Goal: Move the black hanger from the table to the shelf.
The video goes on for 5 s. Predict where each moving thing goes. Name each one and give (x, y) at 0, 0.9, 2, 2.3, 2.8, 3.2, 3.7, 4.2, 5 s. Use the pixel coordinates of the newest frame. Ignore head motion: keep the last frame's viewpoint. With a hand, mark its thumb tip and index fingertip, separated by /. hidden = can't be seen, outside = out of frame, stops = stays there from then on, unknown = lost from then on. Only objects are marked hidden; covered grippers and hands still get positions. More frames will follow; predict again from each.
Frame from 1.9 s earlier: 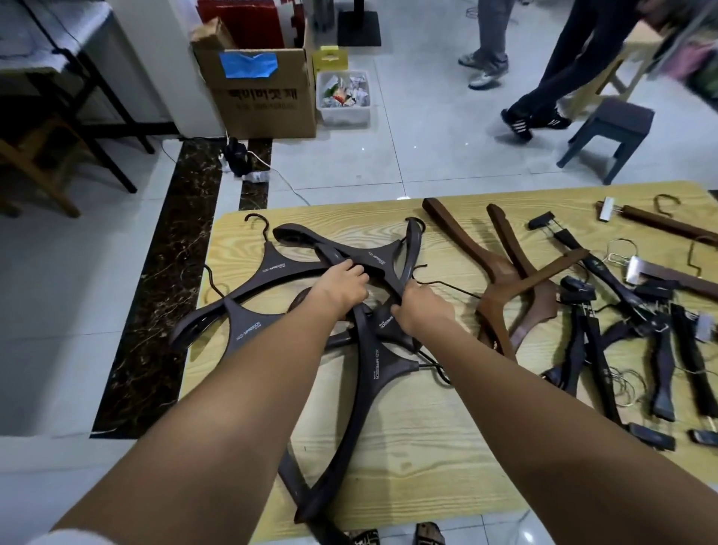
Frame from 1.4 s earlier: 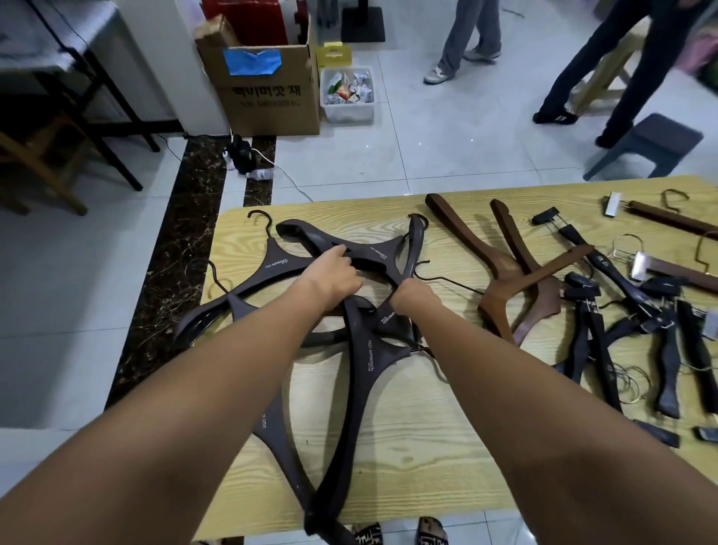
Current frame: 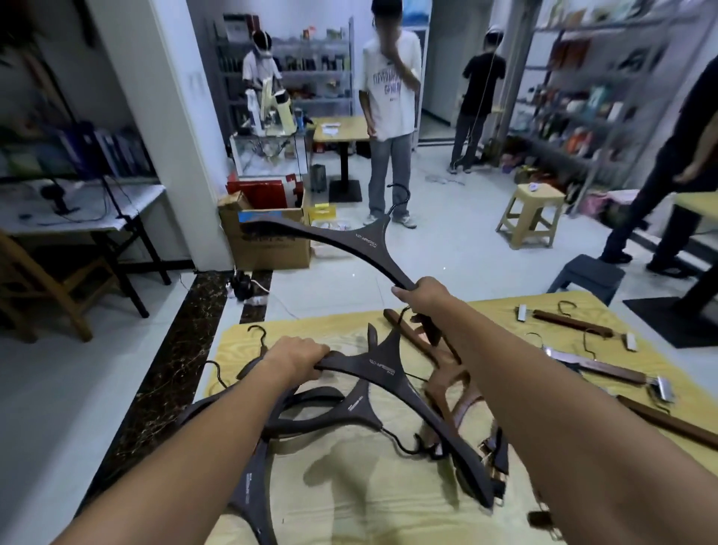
black hanger: (368, 240) (552, 225) outside hidden hidden hidden hidden hidden hidden
black hanger: (379, 366) (495, 326) outside outside hidden hidden hidden hidden hidden
left hand: (321, 363)/(320, 352) (427, 335)/(414, 326) outside outside outside unknown
right hand: (390, 288)/(407, 299) (625, 290)/(640, 294) outside unknown

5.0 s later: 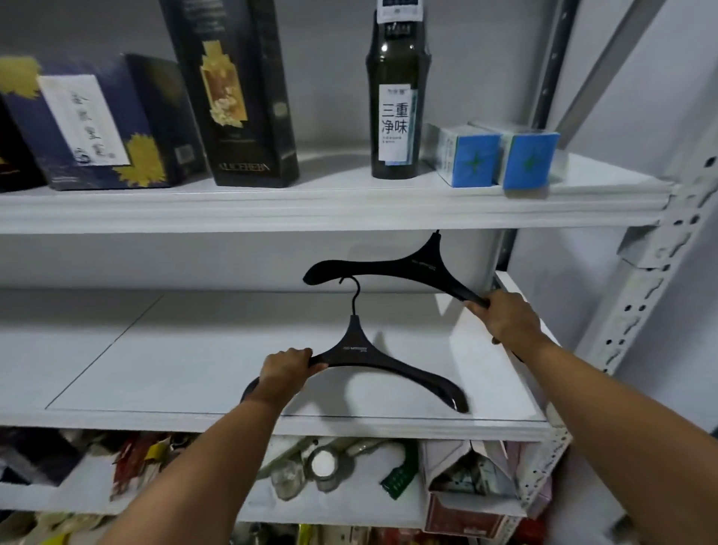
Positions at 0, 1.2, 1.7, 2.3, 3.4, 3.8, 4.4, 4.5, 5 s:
black hanger: (424, 266) (423, 291) (377, 350) (386, 350) (385, 349) (385, 349) (385, 349) (385, 349) hidden
black hanger: (355, 349) (388, 328) (384, 329) (384, 329) (384, 329) (384, 329) (384, 329) (384, 329) hidden
left hand: (326, 360)/(303, 359) (314, 317)/(310, 311) (314, 323)/(316, 311) (353, 359)/(351, 338) (376, 337)/(377, 309) (437, 309)/(445, 277) outside outside unknown
right hand: (465, 298)/(483, 318) (466, 323)/(481, 336) (426, 370)/(442, 379) (434, 369)/(451, 364) (444, 333)/(454, 315) (488, 314)/(503, 303) outside outside unknown

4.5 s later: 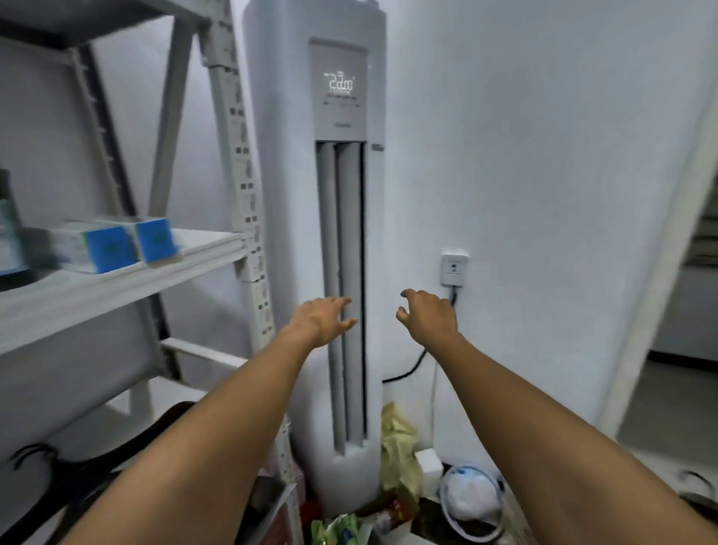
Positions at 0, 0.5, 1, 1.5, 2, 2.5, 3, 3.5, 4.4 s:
left hand: (355, 317)/(348, 295) (587, 328)/(575, 306) outside outside outside outside outside outside outside
right hand: (404, 303)/(406, 291) (674, 352)/(678, 338) outside outside outside outside outside outside outside

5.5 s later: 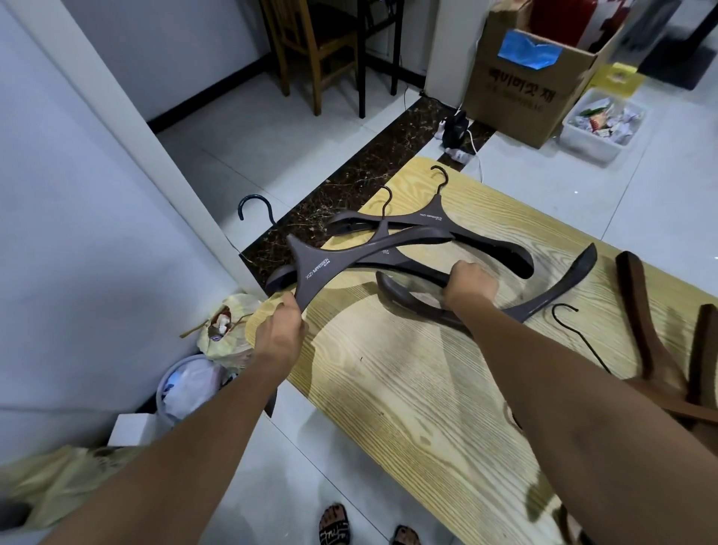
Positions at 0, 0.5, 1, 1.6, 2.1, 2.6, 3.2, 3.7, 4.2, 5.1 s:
black hanger: (314, 266) (275, 240) (189, 201) (177, 132) (44, 132) outside hidden hidden hidden hidden
black hanger: (383, 249) (393, 213) (444, 64) outside outside outside hidden hidden hidden hidden
left hand: (298, 319)/(289, 307) (242, 297)/(237, 287) (180, 271)/(142, 264) (119, 189)/(104, 170) outside outside unknown
right hand: (456, 286)/(459, 277) (466, 266)/(471, 258) (484, 142)/(512, 170) outside outside outside unknown

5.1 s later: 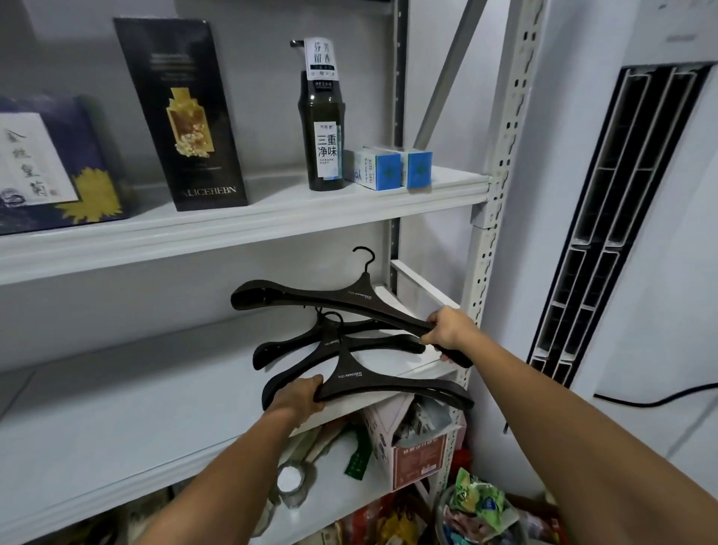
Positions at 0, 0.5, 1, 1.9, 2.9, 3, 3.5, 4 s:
black hanger: (350, 375) (344, 358) stops
black hanger: (359, 296) (362, 273) (359, 274) (306, 283) (136, 343) (127, 353) (134, 365) (147, 352)
left hand: (323, 401)/(317, 391) (321, 378)/(318, 365) (322, 374)/(316, 362) (266, 365)/(257, 354) (94, 423)/(113, 389) (88, 425)/(110, 391) (75, 421)/(94, 391) (56, 417)/(87, 391)
right hand: (421, 341)/(425, 338) (410, 319)/(412, 319) (405, 318)/(406, 318) (357, 317)/(358, 317) (216, 359)/(218, 357) (208, 367)/(212, 363) (203, 378)/(216, 371) (203, 364)/(226, 354)

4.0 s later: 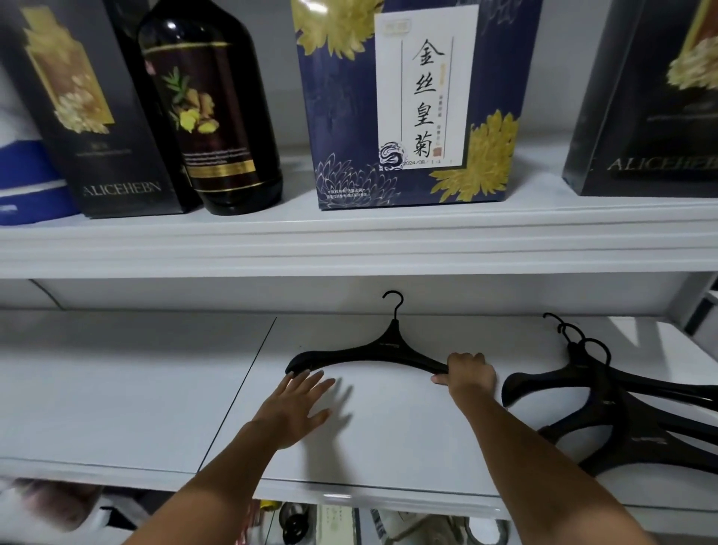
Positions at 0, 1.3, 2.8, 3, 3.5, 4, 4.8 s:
black hanger: (390, 346) (396, 372) hidden hidden hidden hidden hidden
left hand: (327, 412)/(333, 370) (541, 362)/(534, 307) unknown
right hand: (432, 371)/(455, 366) (619, 364)/(628, 323) unknown

